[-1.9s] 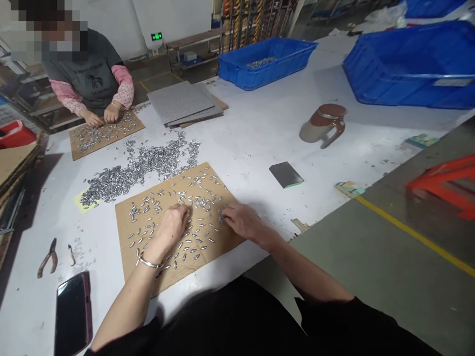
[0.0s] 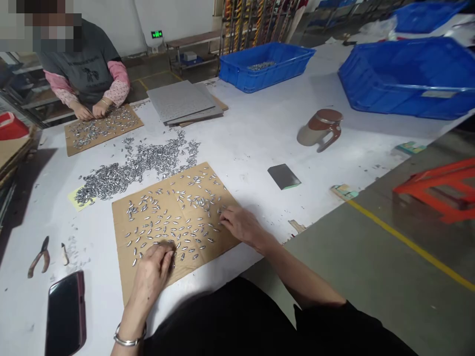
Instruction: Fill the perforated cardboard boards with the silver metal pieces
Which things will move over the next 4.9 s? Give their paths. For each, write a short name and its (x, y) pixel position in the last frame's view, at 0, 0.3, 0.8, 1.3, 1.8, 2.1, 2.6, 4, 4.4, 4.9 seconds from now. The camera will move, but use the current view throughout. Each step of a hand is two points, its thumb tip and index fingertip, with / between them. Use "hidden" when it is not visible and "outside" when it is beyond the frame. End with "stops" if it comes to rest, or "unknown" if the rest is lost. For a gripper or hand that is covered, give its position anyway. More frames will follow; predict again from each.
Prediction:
small silver metal piece: hidden hidden hidden (227, 218) (212, 246) (216, 237) hidden hidden hidden hidden
left hand: (171, 253)/(174, 252) (173, 256)/(175, 256) (176, 257)/(178, 257) (174, 260)/(177, 259) (173, 262)/(176, 261) (172, 262)/(174, 260) (171, 263)/(174, 262) (189, 261)/(193, 262) (164, 264)/(166, 261) (161, 259)/(161, 257)
right hand: (224, 221)/(223, 224) (223, 225)/(223, 228) (220, 239)/(214, 241) (227, 222)/(227, 225) (214, 247)/(217, 252) (220, 236)/(223, 240) (224, 218)/(224, 221) (206, 254)/(205, 257) (205, 248)/(207, 254) (231, 217)/(228, 218)

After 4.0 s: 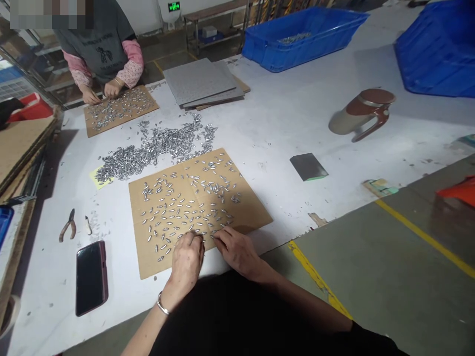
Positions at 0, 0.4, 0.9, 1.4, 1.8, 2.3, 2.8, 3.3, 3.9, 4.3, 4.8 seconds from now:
small silver metal piece: hidden hidden (241, 201) (233, 197) (229, 223) hidden hidden hidden hidden hidden hidden
small silver metal piece: hidden hidden hidden hidden hidden hidden hidden (221, 194) (225, 192) (230, 198) (207, 200)
left hand: (200, 241)/(203, 243) (177, 241)/(178, 239) (174, 236)/(174, 235) (191, 225)/(192, 224) (195, 225)/(196, 225) (190, 230)/(190, 229) (194, 228)/(195, 227) (220, 199)/(219, 203) (226, 199)/(226, 203) (227, 202)/(229, 207) (207, 202)/(206, 209)
right hand: (217, 236)/(215, 240) (216, 231)/(217, 237) (244, 204)/(241, 204) (237, 202)/(236, 204) (233, 227)/(234, 232) (235, 200)/(232, 202) (235, 208)/(235, 211) (234, 202)/(234, 204) (239, 206)/(237, 210) (240, 205)/(239, 210) (240, 195)/(239, 198)

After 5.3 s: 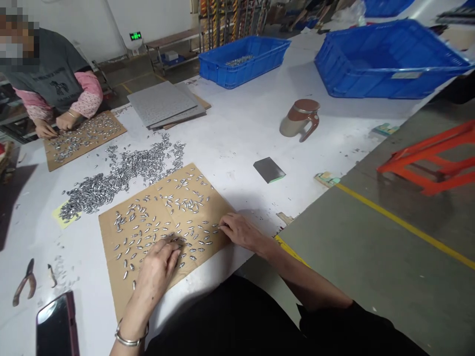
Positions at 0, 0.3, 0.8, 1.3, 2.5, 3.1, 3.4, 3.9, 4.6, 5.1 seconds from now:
left hand: (178, 251)/(182, 249) (174, 255)/(178, 253) (173, 258)/(176, 255) (172, 263)/(175, 259) (171, 270)/(174, 266) (173, 269)/(177, 264) (171, 264)/(174, 261) (186, 213)/(188, 218) (192, 218)/(197, 222) (188, 203)/(193, 208)
right hand: (224, 226)/(223, 230) (217, 230)/(218, 234) (215, 210)/(211, 211) (216, 213)/(215, 218) (203, 204)/(203, 207) (225, 223)/(223, 225) (206, 209)/(204, 212) (207, 211)/(208, 214) (210, 205)/(213, 210) (211, 204)/(213, 208)

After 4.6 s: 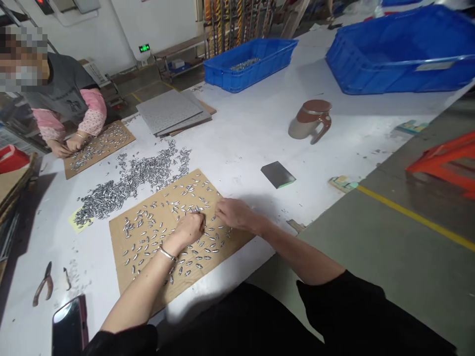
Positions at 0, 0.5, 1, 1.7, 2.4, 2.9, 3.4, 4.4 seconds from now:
left hand: (198, 225)/(203, 229) (193, 209)/(199, 214) (198, 207)/(202, 210) (196, 209)/(199, 214) (195, 211)/(198, 216) (200, 216)/(203, 221) (198, 213)/(203, 219) (192, 215)/(195, 221)
right hand: (216, 211)/(220, 216) (217, 210)/(219, 214) (224, 213)/(224, 216) (210, 200)/(210, 202) (219, 206)/(218, 209) (232, 215)/(230, 217) (218, 221)/(221, 227) (217, 222)/(220, 224)

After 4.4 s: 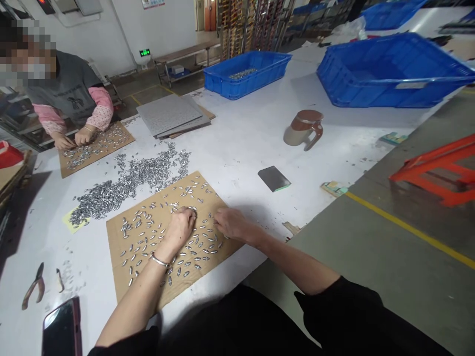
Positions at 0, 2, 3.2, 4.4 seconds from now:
left hand: (191, 216)/(195, 222) (193, 208)/(192, 210) (210, 202)/(212, 207) (117, 298)/(123, 295)
right hand: (216, 223)/(219, 225) (224, 209)/(221, 210) unknown

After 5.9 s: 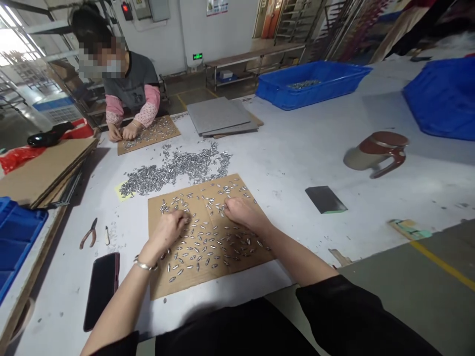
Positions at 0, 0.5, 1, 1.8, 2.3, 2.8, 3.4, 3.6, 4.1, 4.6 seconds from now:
small silver metal piece: hidden (210, 205) (164, 233) hidden hidden hidden hidden hidden hidden hidden
left hand: (184, 219)/(187, 222) (208, 212)/(207, 215) (161, 238)/(161, 242) (170, 246)/(174, 250) (156, 228)/(156, 233) (174, 222)/(174, 226) (207, 206)/(211, 210) (208, 205)/(210, 209) (209, 224)/(210, 228) (203, 221)/(206, 225)
right hand: (226, 209)/(227, 210) (234, 208)/(231, 208) (196, 240)/(197, 245) (222, 219)/(224, 224) (225, 211)/(228, 218) (222, 219)/(223, 224) (223, 206)/(222, 210) (221, 205)/(221, 208) (225, 209)/(225, 211) (231, 219)/(229, 222)

